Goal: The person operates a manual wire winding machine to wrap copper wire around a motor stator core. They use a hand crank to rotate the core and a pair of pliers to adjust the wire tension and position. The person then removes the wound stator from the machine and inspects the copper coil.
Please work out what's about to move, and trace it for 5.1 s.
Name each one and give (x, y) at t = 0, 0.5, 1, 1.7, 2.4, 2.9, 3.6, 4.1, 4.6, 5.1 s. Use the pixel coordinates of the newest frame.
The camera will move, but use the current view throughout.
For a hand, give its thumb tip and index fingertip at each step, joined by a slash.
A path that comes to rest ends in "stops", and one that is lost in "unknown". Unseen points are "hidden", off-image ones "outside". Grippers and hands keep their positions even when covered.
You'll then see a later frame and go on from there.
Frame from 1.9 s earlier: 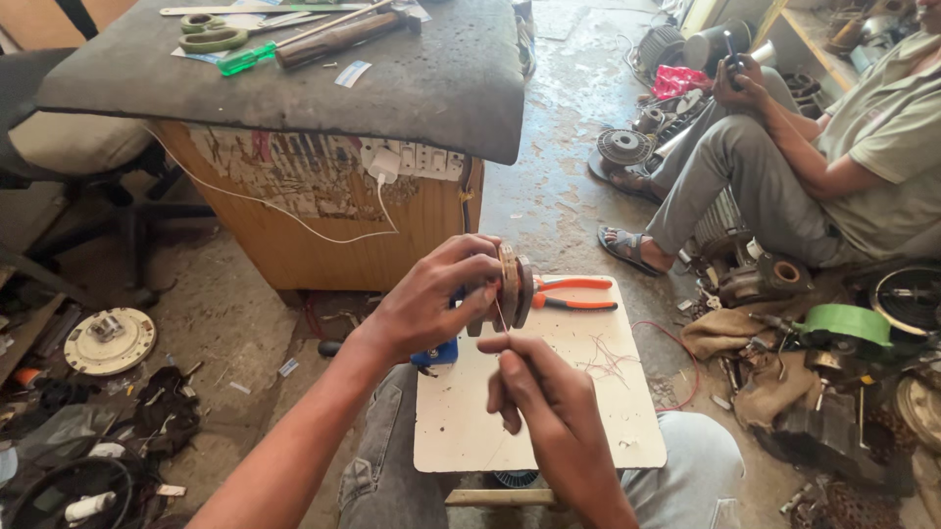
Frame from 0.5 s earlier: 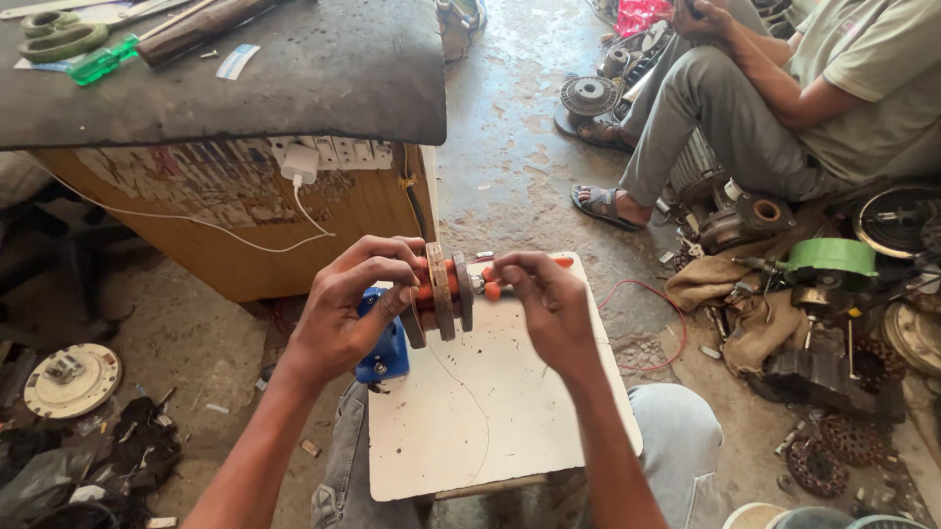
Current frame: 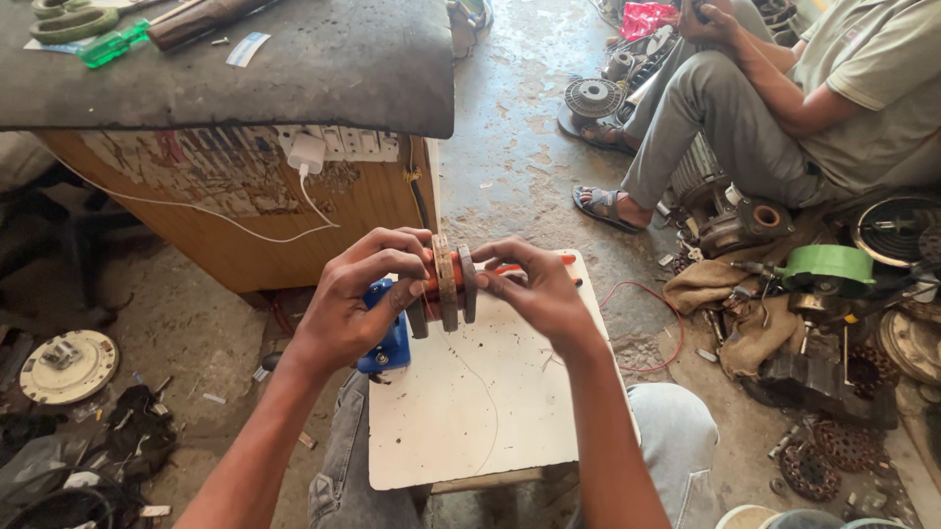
brown winding former with copper coil: (443, 287) (447, 282) (440, 285) (437, 283) (439, 285) (433, 285) (428, 302) (415, 312) (416, 309) (410, 298)
thin copper wire strand: (485, 391) (487, 382) (480, 384) (478, 380) (481, 384) (475, 383) hidden hidden hidden (441, 345)
left hand: (425, 288)/(426, 277) (433, 289)/(432, 278) (426, 287)/(426, 274) (422, 283)/(423, 272) (426, 285)/(424, 272) (420, 285)/(418, 271) (428, 295)/(440, 284) (425, 293)/(434, 273) (406, 338)/(397, 325) (414, 333)/(434, 344)
right hand: (476, 280)/(472, 260) (485, 279)/(487, 273) (494, 268)/(491, 244) (484, 278)/(468, 253) (481, 266)/(481, 236) (490, 249)/(489, 245) (488, 215)/(438, 185) (462, 305)/(479, 281) (481, 349)/(496, 381) (499, 336)/(469, 355)

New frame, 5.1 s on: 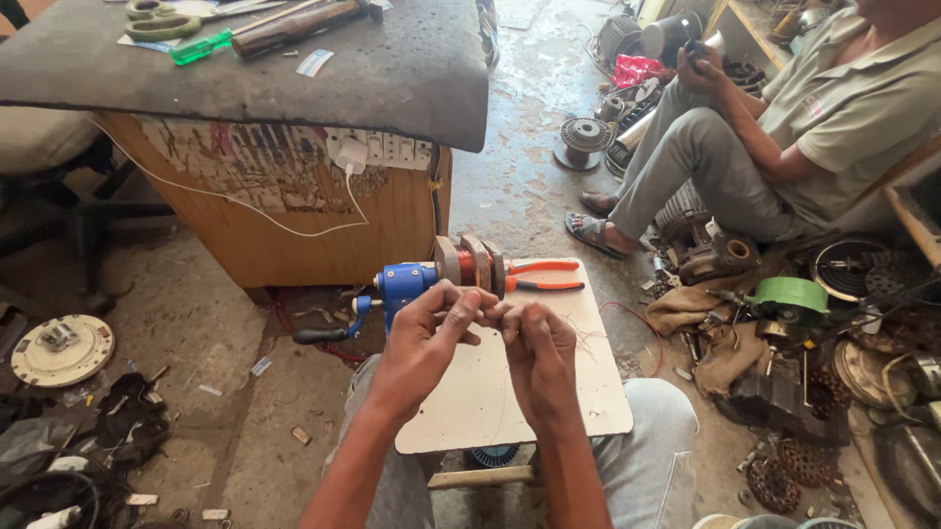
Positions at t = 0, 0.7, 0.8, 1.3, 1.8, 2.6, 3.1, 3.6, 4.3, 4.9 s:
thin copper wire strand: (490, 310) (494, 269) (495, 269) (490, 294) (529, 364) (465, 313) (463, 374) hidden hidden (478, 314)
left hand: (472, 295)/(484, 308) (465, 271)/(452, 281) (463, 262)/(448, 274) (510, 314)/(514, 333) (448, 336)/(455, 346) (465, 282)/(457, 287) (501, 257)/(485, 260) (496, 252)/(494, 238) (516, 350)/(506, 363) (476, 337)/(472, 343)
right hand: (537, 307)/(510, 323) (536, 225)/(530, 253) (537, 222)/(532, 251) (491, 204)/(487, 239) (518, 297)/(509, 302) (460, 334)/(464, 307) (470, 328)/(473, 325) (486, 328)/(487, 327) (439, 235)/(442, 245) (470, 325)/(482, 280)

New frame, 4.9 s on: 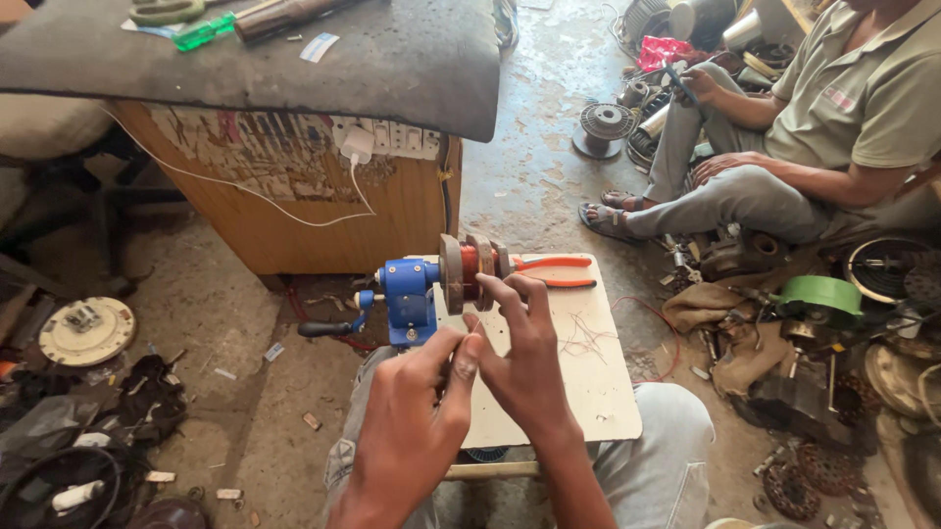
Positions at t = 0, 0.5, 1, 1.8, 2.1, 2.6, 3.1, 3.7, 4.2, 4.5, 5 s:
thin copper wire strand: (476, 319) (499, 329) (486, 375) (486, 370) (486, 370) (456, 374) (464, 376) (480, 376) (473, 383) (457, 387) (461, 392)
left hand: (473, 343)/(469, 348) (478, 358)/(468, 375) (490, 422)/(479, 450) (491, 415)/(487, 440) (490, 410)/(488, 437) (458, 422)/(456, 449) (472, 423)/(471, 449) (482, 430)/(481, 456) (482, 427)/(478, 459) (467, 432)/(466, 458) (456, 452)/(454, 473)
right hand: (472, 327)/(484, 281) (528, 294)/(533, 280) (559, 259)/(575, 258) (478, 315)/(491, 302) (470, 318)/(488, 309) (560, 283)/(566, 276) (534, 352)/(540, 337) (483, 321)/(501, 302) (470, 321)/(488, 313) (517, 329)/(532, 315) (630, 344)/(656, 345)

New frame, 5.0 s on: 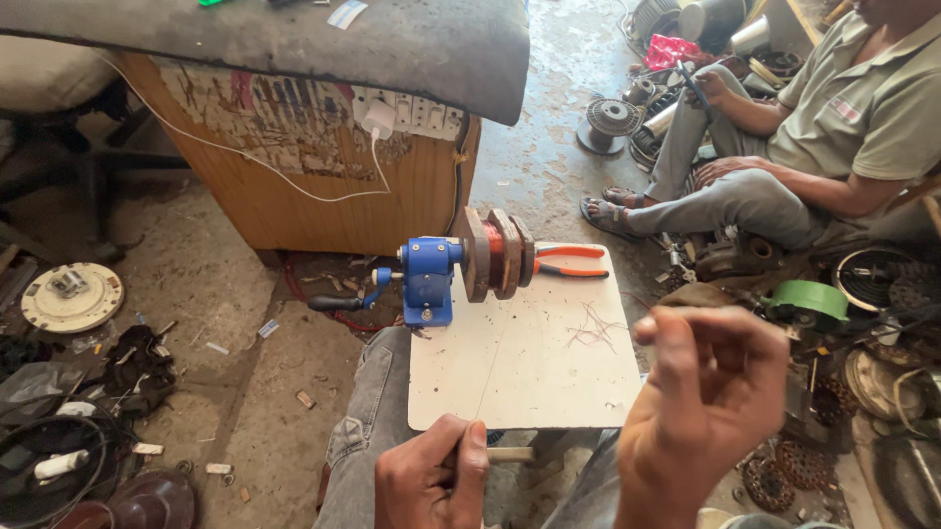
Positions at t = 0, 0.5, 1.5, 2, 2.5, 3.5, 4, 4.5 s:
thin copper wire strand: (490, 367) (491, 383) hidden hidden (466, 346) stops
green-handled scissors: outside outside outside outside outside outside (303, 234) (594, 473)
left hand: (475, 429)/(472, 449) (483, 432)/(482, 451) (428, 403)/(433, 414) unknown
right hand: (660, 326)/(687, 327) (516, 311)/(525, 286) (473, 365)/(468, 359) (486, 393)/(480, 385) (522, 384)/(531, 365) (522, 362)/(534, 357) (531, 399)/(533, 389) (543, 487)/(539, 456)

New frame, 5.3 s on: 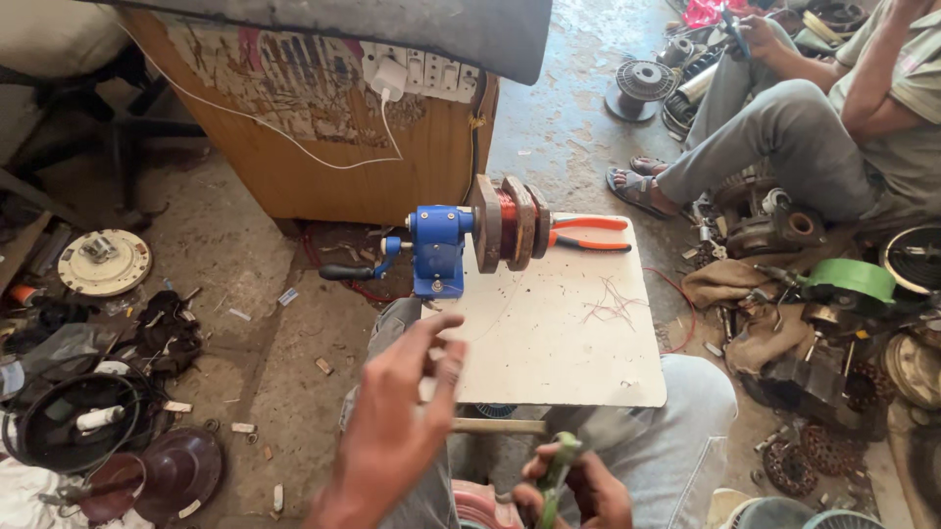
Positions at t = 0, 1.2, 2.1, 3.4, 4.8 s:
green-handled scissors: (576, 441) (546, 423) (511, 356) stops
orange-handled pliers: (575, 234) (575, 234) (575, 234) (660, 217) (584, 152)
left hand: (455, 347)/(450, 316) (462, 438)/(473, 430) (333, 353)/(357, 321) (547, 166)/(544, 206) (546, 184)/(546, 187)
right hand: (522, 494)/(543, 453) (532, 474)/(547, 450) (571, 341)/(571, 306) (765, 161)/(718, 167) (576, 142)/(580, 82)

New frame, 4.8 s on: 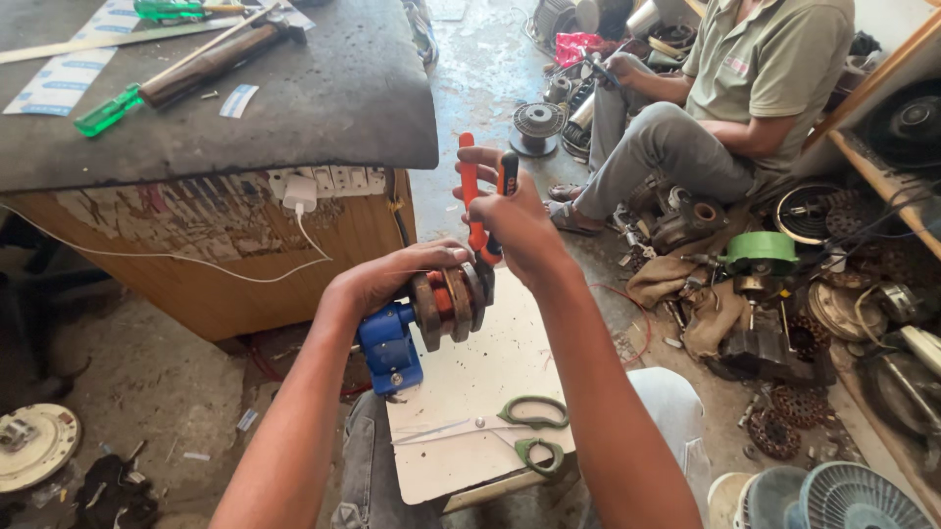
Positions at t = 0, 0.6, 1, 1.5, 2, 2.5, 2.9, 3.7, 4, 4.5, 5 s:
orange-handled pliers: (485, 217) (503, 255) (511, 239) (511, 295) (499, 231) (561, 253) (521, 272) (542, 275) stops
left hand: (459, 253)/(465, 249) (452, 250)/(458, 280) (452, 254)/(466, 269) (449, 255)/(463, 271) (450, 253)/(463, 254) (448, 248)/(456, 271) (446, 248)/(453, 270) (455, 250)/(474, 266) (452, 249)/(468, 260) (451, 245)/(464, 256) (445, 247)/(460, 255)
right hand: (476, 209)/(465, 154) (504, 261)/(511, 234) (504, 258)/(516, 182) (507, 285)/(538, 232) (497, 214)/(493, 175) (591, 215)/(598, 217) (541, 255)/(549, 237) (492, 287)/(488, 301) (489, 298)/(493, 284) (495, 287)/(511, 273) (494, 283)/(490, 279)

